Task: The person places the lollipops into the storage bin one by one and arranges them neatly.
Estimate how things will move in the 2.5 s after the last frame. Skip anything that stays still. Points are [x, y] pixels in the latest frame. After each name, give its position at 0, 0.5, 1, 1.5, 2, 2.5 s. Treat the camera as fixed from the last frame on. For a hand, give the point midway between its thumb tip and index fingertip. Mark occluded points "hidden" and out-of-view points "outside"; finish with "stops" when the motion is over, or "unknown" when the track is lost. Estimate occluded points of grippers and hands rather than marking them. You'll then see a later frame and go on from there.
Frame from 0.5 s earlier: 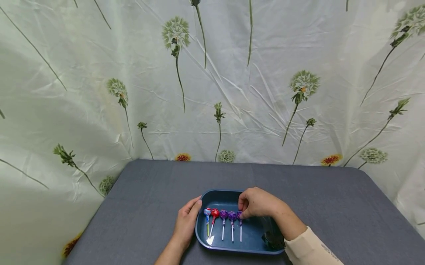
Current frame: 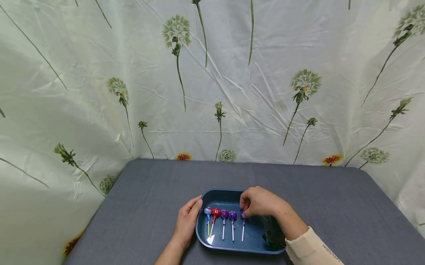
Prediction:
right hand: [241, 216] [242, 217] [239, 217] [239, 216] [249, 190] [292, 195]

